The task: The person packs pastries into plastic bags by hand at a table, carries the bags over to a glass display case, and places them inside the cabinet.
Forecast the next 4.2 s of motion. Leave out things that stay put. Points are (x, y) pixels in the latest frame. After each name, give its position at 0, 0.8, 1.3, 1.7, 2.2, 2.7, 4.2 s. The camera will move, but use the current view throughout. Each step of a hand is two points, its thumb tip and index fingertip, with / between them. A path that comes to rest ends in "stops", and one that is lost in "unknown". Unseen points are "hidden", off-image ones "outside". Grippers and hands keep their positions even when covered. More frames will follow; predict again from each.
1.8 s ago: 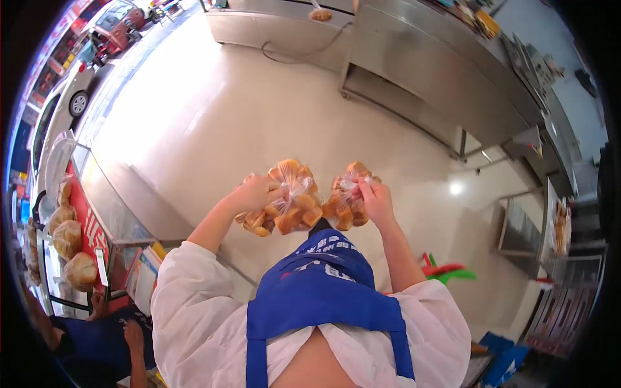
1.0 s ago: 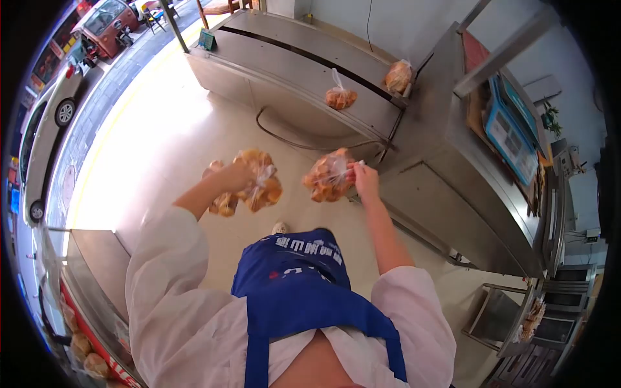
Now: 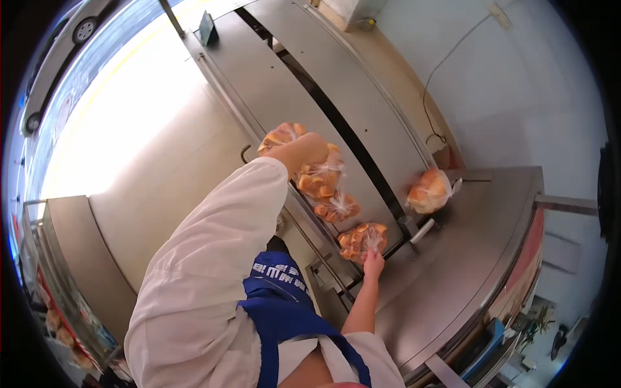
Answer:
bunch of bagged bread pieces: (310, 165) (264, 164) hidden hidden hidden hidden hidden
left hand: (312, 157)/(311, 157) (188, 294)/(189, 290) (236, 375)/(237, 372) (288, 363)/(290, 359) (274, 348)/(273, 343) (340, 387)/(339, 384) outside
right hand: (373, 245)/(368, 247) (257, 215)/(258, 198) (104, 352)/(92, 350) (103, 386)/(103, 382) outside outside outside

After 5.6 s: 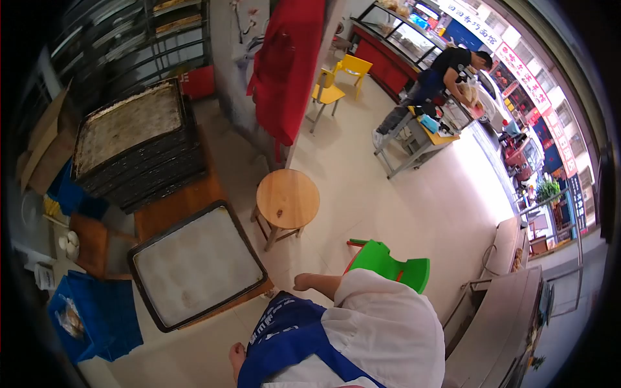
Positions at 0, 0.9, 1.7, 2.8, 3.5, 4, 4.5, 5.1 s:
left hand: (240, 342)/(240, 342) (239, 356)/(238, 355) (240, 351)/(241, 352) unknown
right hand: (294, 287)/(301, 285) (287, 303)/(285, 301) (290, 285)/(290, 285) (286, 277)/(287, 275) (289, 270)/(290, 270) (287, 268)/(287, 267) (289, 275)/(289, 273) (227, 298)/(231, 295)

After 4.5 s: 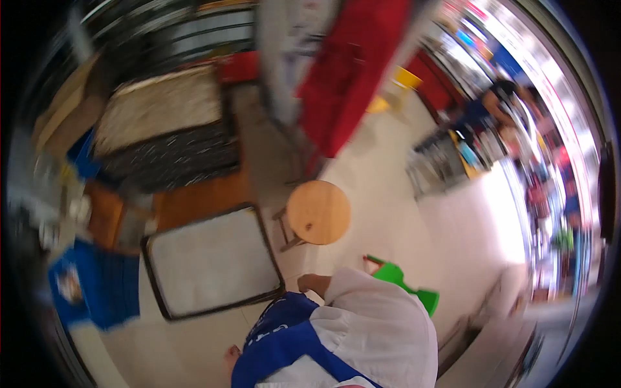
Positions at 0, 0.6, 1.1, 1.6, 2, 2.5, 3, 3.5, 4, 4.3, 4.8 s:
right hand: (305, 287)/(305, 284) (239, 299)/(243, 296) (197, 375)/(194, 369) outside unknown

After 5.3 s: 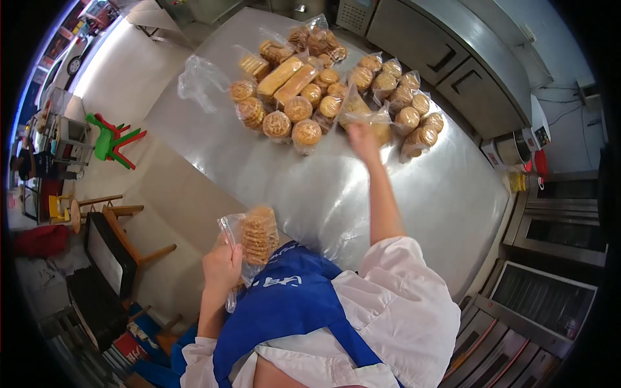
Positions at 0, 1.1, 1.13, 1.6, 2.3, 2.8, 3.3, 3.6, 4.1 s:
zip bag of golden round cookies: (236, 287) (174, 284) (170, 282) (120, 267) (78, 229) (58, 206) (50, 205) (46, 208) (38, 216)
zip bag of brown round cookies: (255, 236) (159, 249) (154, 250) (105, 244) (73, 220) (53, 200) (48, 202) (45, 208) (37, 215)
pair of zip bags of flat pastries: (367, 116) (385, 129) (386, 129) (223, 153) (76, 133) (62, 138) (50, 162) (44, 179) (40, 191)
left hand: (239, 245)/(235, 251) (143, 253)/(149, 261) (139, 252)/(145, 260) (96, 243)/(102, 248) (66, 224)/(70, 226) (48, 205)/(51, 206) (44, 206)/(46, 206) (41, 212)/(42, 211) (34, 218)/(35, 218)
right hand: (348, 129)/(351, 127) (386, 122)/(389, 120) (389, 126)/(393, 124) (161, 140)/(167, 135) (60, 131)/(59, 131) (48, 139)/(48, 139) (41, 163)/(41, 163) (37, 177)/(37, 178) (34, 190)/(34, 190)

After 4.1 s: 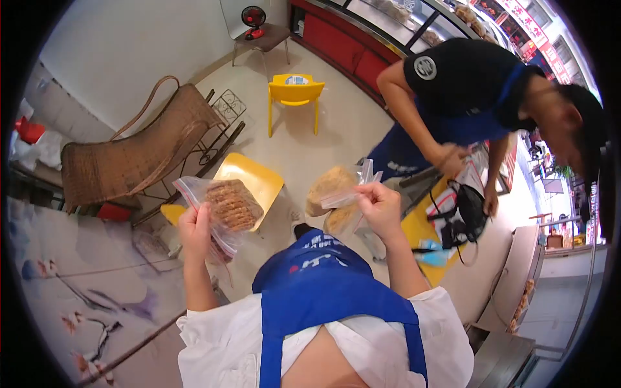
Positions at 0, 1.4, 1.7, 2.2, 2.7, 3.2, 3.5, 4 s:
zip bag of brown round cookies: (230, 205) (364, 12) outside outside outside outside outside outside
pair of zip bags of flat pastries: (339, 199) outside outside outside outside outside outside outside
left hand: (206, 203)/(209, 218) (358, 8)/(356, 12) outside outside outside outside outside outside
right hand: (359, 193)/(357, 188) outside outside outside outside outside outside outside

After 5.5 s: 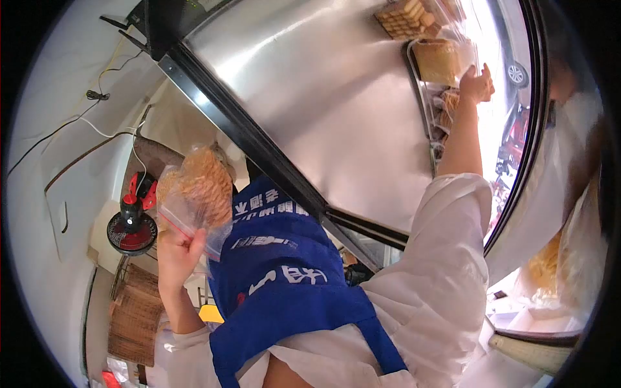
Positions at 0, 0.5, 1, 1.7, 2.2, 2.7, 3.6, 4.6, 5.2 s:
zip bag of golden round cookies: (172, 186) (197, 231) (230, 261) (208, 268) (198, 231) (216, 189) (229, 219) (448, 115) (443, 109)
zip bag of brown round cookies: (205, 189) (234, 245) (267, 297) (274, 235) (445, 108) (454, 94) (473, 187) hidden hidden
left hand: (200, 229)/(194, 241) (248, 257)/(239, 259) (266, 299)/(262, 297) (249, 300)/(245, 299) (239, 257)/(236, 254) (252, 221)/(248, 216) (273, 283)/(273, 282) (235, 227)/(236, 222) (243, 218)/(243, 212)
right hand: (472, 63)/(484, 64) (270, 229)/(271, 219) (280, 246)/(254, 248) (290, 225)/(285, 214) (452, 110)/(461, 124) (465, 81)/(475, 96) (263, 193)/(224, 200) (446, 125)/(463, 117) (451, 119)/(461, 110)

